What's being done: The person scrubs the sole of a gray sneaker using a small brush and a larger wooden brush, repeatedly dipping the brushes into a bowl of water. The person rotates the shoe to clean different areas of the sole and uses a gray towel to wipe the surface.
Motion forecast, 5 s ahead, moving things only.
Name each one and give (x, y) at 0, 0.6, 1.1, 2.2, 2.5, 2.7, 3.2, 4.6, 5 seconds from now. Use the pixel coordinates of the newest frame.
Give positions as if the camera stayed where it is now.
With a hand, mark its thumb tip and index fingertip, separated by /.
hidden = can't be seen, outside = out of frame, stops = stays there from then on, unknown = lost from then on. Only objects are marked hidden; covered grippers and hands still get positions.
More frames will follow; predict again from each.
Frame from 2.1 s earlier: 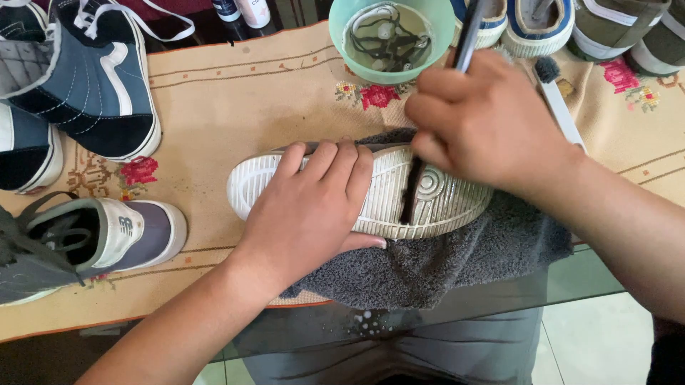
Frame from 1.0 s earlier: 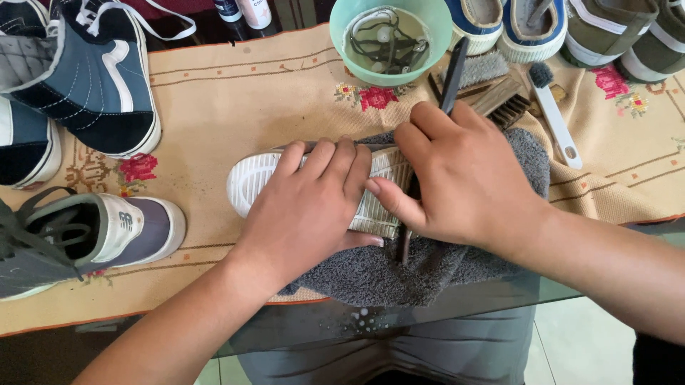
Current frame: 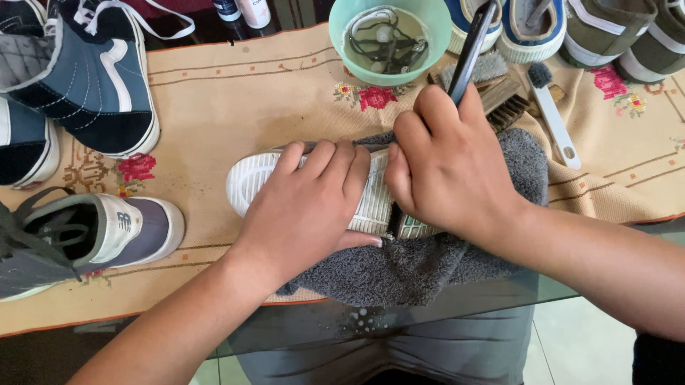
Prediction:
gray sneaker with dirty white sole: (366, 195) (369, 192) (351, 131) (371, 208) (356, 195) (355, 206) (362, 211) (376, 217) (375, 218)
long-handled black brush: (439, 123) (468, 131) (507, 46) (439, 85) (422, 142) (408, 162) (425, 140) (453, 151) (461, 150)
left hand: (373, 243)/(354, 158) (375, 244)/(357, 147) (379, 190)/(299, 114) (316, 164)/(357, 145) (227, 152)/(316, 98) (237, 154)/(298, 103) (255, 152)/(308, 111) (276, 150)/(332, 117) (277, 152)/(336, 118)
right hand: (391, 143)/(414, 151) (491, 138)/(490, 143) (478, 91)/(530, 90) (420, 112)/(429, 100) (431, 117)/(461, 148) (414, 125)/(446, 154) (429, 101)/(469, 134) (467, 119)/(509, 152) (472, 120)/(503, 141)

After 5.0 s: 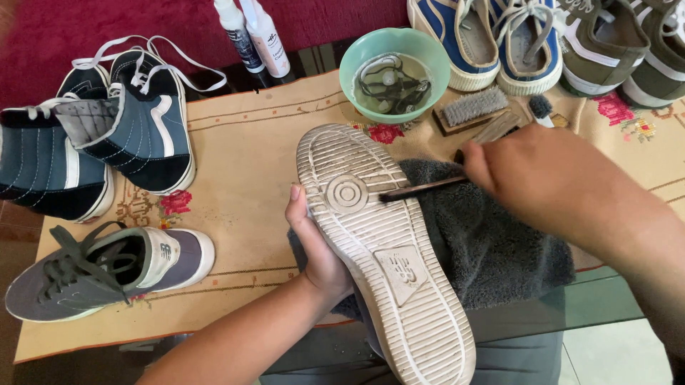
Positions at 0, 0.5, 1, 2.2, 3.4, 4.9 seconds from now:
long-handled black brush: (462, 180) (469, 176) (456, 178) (422, 205) (452, 201) (423, 220)
left hand: (293, 189)/(345, 157) (296, 189)/(344, 158) (305, 186)/(359, 160) (300, 188)/(359, 166) (311, 182)/(368, 163) (312, 181)/(371, 162)
right hand: (470, 153)/(502, 171) (476, 157)/(515, 173) (460, 151)/(506, 179) (424, 182)/(468, 212) (453, 171)/(501, 195) (418, 186)/(464, 202)

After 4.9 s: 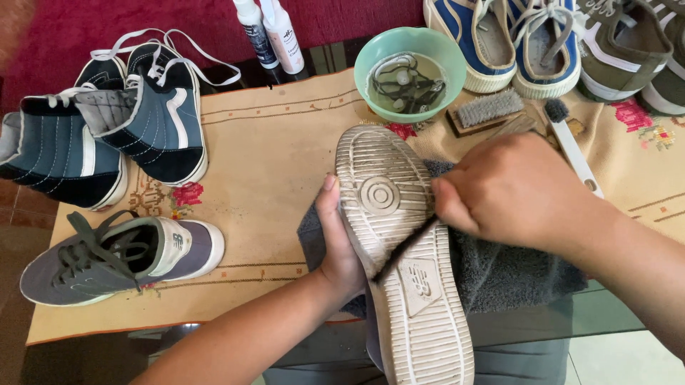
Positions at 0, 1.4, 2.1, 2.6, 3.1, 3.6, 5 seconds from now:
long-handled black brush: (437, 219) (442, 189) (439, 199) (448, 163) (435, 209) (456, 211) (486, 209)
left hand: (327, 177)/(387, 160) (331, 182)/(384, 163) (323, 184)/(375, 167) (329, 182)/(377, 168) (324, 181)/(387, 166) (317, 185)/(375, 162) (317, 186)/(366, 161)
right hand: (433, 185)/(479, 204) (455, 151)/(503, 184) (449, 168)/(499, 195) (467, 133)/(506, 168) (442, 176)/(485, 214) (464, 180)/(519, 217) (493, 188)/(545, 215)

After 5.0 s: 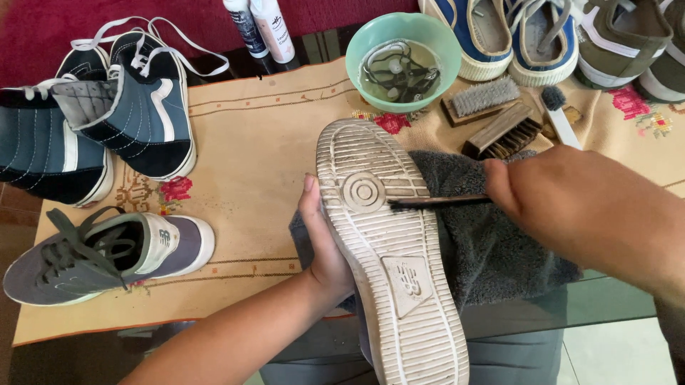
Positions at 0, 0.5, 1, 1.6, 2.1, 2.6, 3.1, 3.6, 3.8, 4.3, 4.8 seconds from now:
long-handled black brush: (482, 200) (467, 197) (439, 190) (464, 198) (462, 198) (449, 186) (471, 154) (451, 206) (462, 160) (449, 214) (459, 158)
left hand: (308, 179)/(359, 153) (313, 177)/(368, 155) (317, 174)/(384, 152) (315, 175)/(364, 158) (310, 178)/(349, 165) (317, 165)/(355, 160) (344, 155)/(397, 150) (347, 156)/(399, 157) (345, 159)/(385, 159) (342, 162)/(394, 162) (341, 163)/(377, 155)
right hand: (489, 179)/(542, 206) (474, 176)/(531, 202) (448, 163)/(491, 198) (463, 169)/(528, 202) (461, 168)/(515, 196) (443, 157)/(484, 175) (462, 106)/(510, 119) (430, 164)/(474, 162) (445, 119)/(493, 123) (422, 176)/(465, 175) (442, 118)/(481, 123)

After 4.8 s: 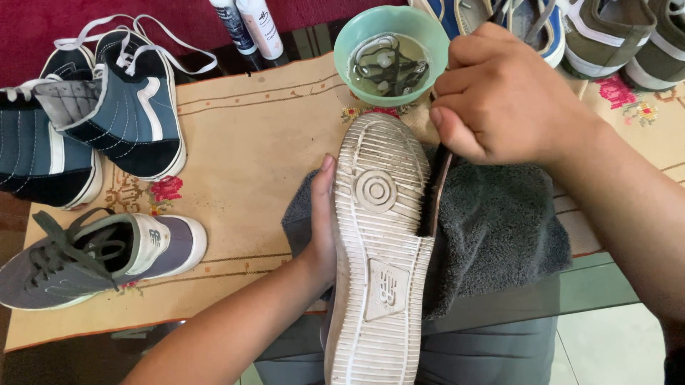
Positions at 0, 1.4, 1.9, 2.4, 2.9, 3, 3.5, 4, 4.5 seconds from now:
gray sneaker with dirty white sole: (379, 251) (385, 253) (381, 253) (373, 252) (373, 249) (374, 250) (366, 234) (284, 202) (341, 150)
long-handled black brush: (447, 152) (455, 151) (453, 152) (443, 203) (454, 165) (464, 145) (462, 108) (451, 108) (503, 50)
left hand: (330, 159)/(366, 151) (340, 161)/(395, 162) (334, 160)/(385, 157) (328, 161)/(381, 155) (319, 159)/(369, 148) (318, 162)/(368, 150) (271, 168)/(340, 133) (151, 190)/(222, 105) (201, 173)/(245, 95)
right hand: (429, 112)/(468, 116) (437, 109)/(481, 113) (438, 110)/(480, 118) (422, 161)/(459, 163) (441, 118)/(479, 124) (455, 96)/(490, 111) (457, 81)/(483, 111) (449, 84)/(473, 112) (520, 16)/(512, 82)

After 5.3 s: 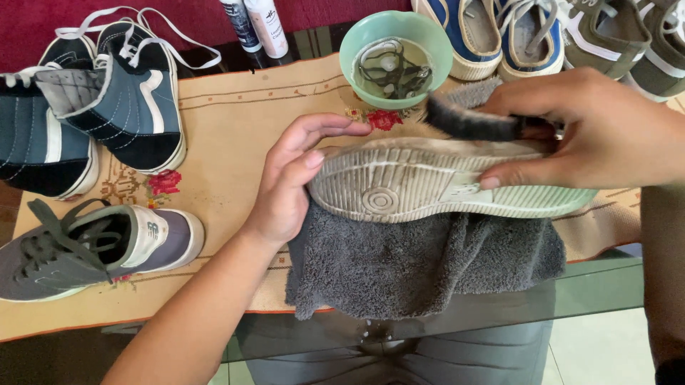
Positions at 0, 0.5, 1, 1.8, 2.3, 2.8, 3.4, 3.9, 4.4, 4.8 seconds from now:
gray sneaker with dirty white sole: (449, 182) (434, 196) (440, 222) (445, 231) (449, 225) (451, 227) stops
long-handled black brush: (514, 128) (447, 141) (431, 160) (410, 187) (431, 144) (437, 157) (432, 156) (408, 194) (423, 172) (426, 161)
left hand: (320, 153)/(346, 125) (352, 153)/(372, 141) (367, 170)/(386, 161) (372, 177)/(387, 168) (371, 176)/(386, 167) (373, 179)/(386, 169) (373, 181)/(388, 171) stops
right hand: (491, 192)/(485, 148) (443, 166)/(441, 139) (421, 127)/(476, 138) (385, 165)/(432, 162) (415, 97)/(473, 104) (417, 117)/(467, 118) (415, 117)/(467, 118) (394, 160)/(445, 157) (404, 132)/(453, 129) (409, 122)/(460, 121)

